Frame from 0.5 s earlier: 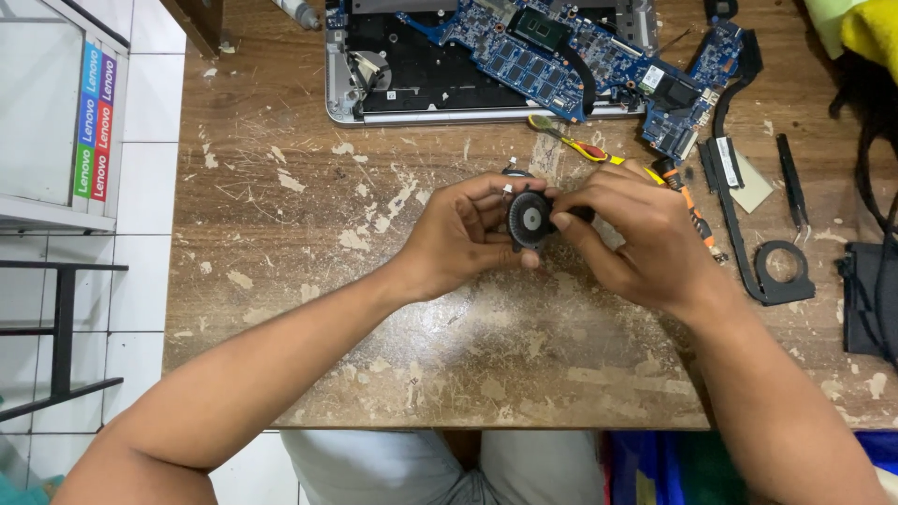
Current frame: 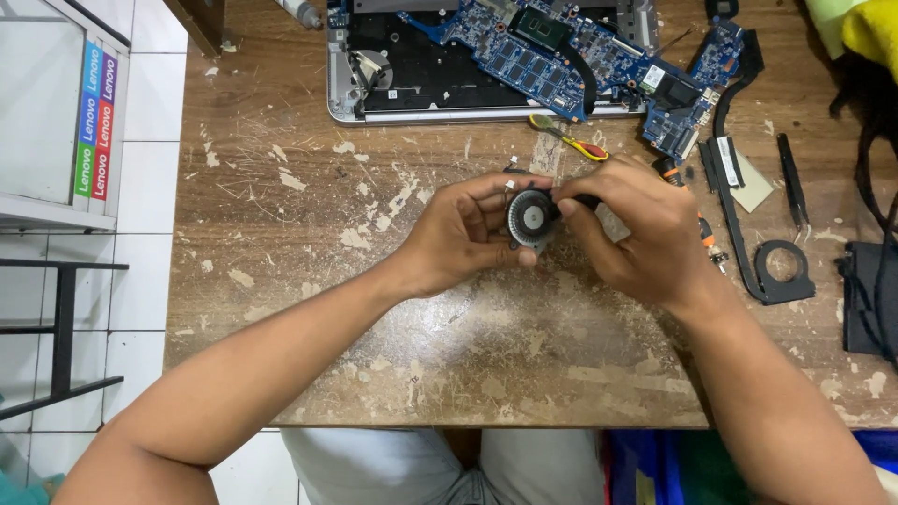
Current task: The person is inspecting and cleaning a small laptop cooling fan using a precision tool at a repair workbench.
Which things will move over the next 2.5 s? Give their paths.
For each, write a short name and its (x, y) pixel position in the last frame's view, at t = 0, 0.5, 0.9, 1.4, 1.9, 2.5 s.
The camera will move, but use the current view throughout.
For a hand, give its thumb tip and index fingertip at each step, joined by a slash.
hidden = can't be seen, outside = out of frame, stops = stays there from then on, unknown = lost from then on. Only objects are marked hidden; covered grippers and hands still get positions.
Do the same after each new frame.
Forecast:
small round laptop cooling fan: (532, 217) (541, 240) (538, 232) (525, 207) (519, 202) (517, 199)
left hand: (535, 261)/(546, 183) (541, 277)/(558, 223) (535, 270)/(551, 203) (529, 247)/(538, 169) (529, 241)/(525, 159) (531, 239)/(524, 157)
right hand: (560, 204)/(557, 200) (547, 209)/(540, 211) (554, 204)/(550, 199) (561, 203)/(559, 204) (560, 191)/(553, 188) (549, 206)/(543, 209)

